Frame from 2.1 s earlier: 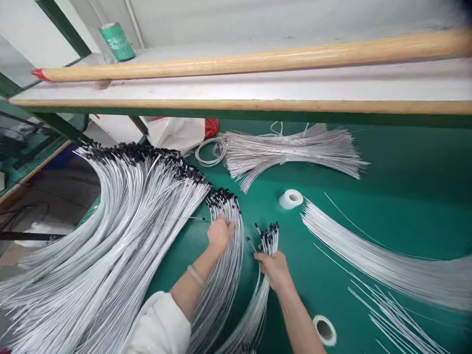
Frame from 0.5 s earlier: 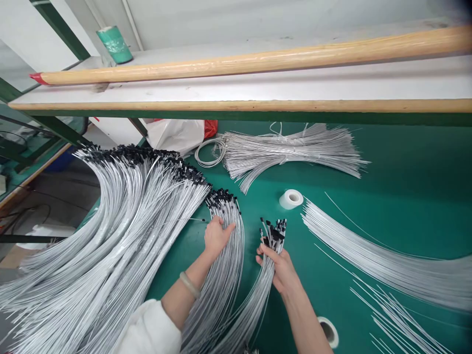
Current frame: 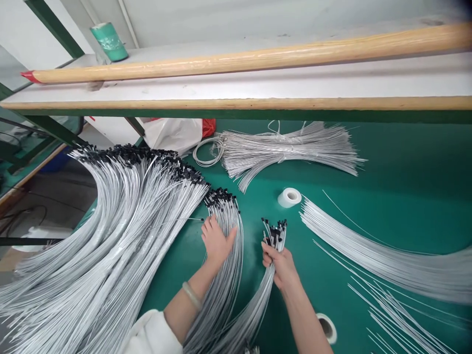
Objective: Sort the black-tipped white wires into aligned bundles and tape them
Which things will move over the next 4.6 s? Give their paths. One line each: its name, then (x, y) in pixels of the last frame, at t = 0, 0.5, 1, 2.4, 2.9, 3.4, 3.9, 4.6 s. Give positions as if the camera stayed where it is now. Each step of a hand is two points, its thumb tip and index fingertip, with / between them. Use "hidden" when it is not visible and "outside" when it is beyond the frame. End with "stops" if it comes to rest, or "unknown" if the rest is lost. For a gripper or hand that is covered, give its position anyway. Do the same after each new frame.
bundle of black-tipped white wires: (268, 277) (272, 281) (272, 281) (281, 260) stops
left hand: (235, 226)/(215, 215) (233, 245)/(214, 220) (226, 243)/(215, 215) (227, 246)/(229, 232) (234, 231)/(237, 228) (238, 227)/(239, 227) (239, 228)/(236, 222) (237, 226)/(233, 226)
right hand: (260, 241)/(267, 243) (266, 244)/(274, 247) (270, 247)/(279, 243) (222, 236)/(225, 230) (219, 240)/(218, 229) (232, 218)/(236, 225) (236, 220)/(238, 225) (244, 217)/(247, 221)

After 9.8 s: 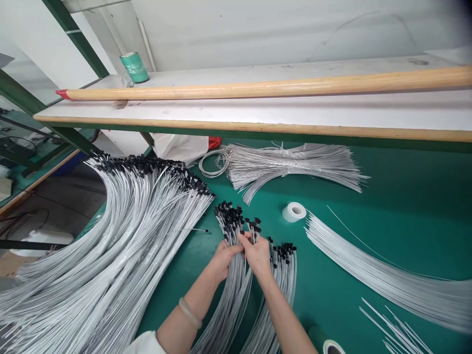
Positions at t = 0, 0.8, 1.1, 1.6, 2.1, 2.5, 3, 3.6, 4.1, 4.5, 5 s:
right hand: (240, 233)/(241, 237) (247, 233)/(249, 240) (245, 233)/(248, 242) (241, 234)/(246, 235) (251, 232)/(252, 239) (234, 237)/(242, 235) (240, 238)/(244, 237) (242, 238)/(245, 243) (244, 239)/(247, 243) (241, 243)/(246, 247) (242, 241)/(247, 248)

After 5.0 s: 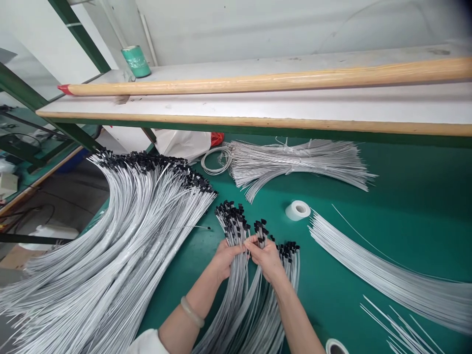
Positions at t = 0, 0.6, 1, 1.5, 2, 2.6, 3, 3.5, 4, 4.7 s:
right hand: (245, 239)/(249, 246) (248, 236)/(251, 239) (243, 236)/(246, 241) (260, 233)/(258, 239) (245, 233)/(250, 239) (247, 234)/(254, 241) (254, 233)/(257, 240) (242, 234)/(248, 237) (245, 234)/(250, 238) (243, 231)/(248, 236)

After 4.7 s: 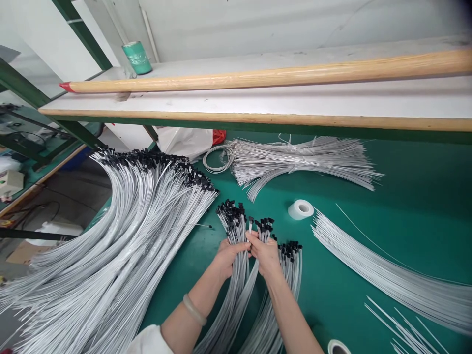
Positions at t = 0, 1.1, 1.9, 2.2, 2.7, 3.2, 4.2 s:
left hand: (253, 243)/(249, 238) (246, 237)/(245, 241) (248, 238)/(247, 237) (247, 238)/(246, 238) (249, 239)/(248, 238) (244, 238)/(243, 242) unknown
right hand: (245, 230)/(250, 235) (254, 233)/(254, 238) (244, 232)/(251, 235) (248, 233)/(253, 237) (247, 232)/(253, 237) (252, 235)/(255, 236) (239, 250)/(246, 246)

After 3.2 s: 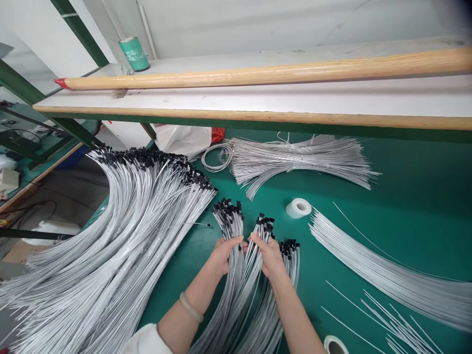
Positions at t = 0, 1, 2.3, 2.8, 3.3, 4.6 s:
right hand: (251, 233)/(253, 234) (237, 248)/(244, 245) (249, 227)/(251, 233) (252, 228)/(255, 238) (248, 230)/(249, 234) (242, 230)/(250, 234)

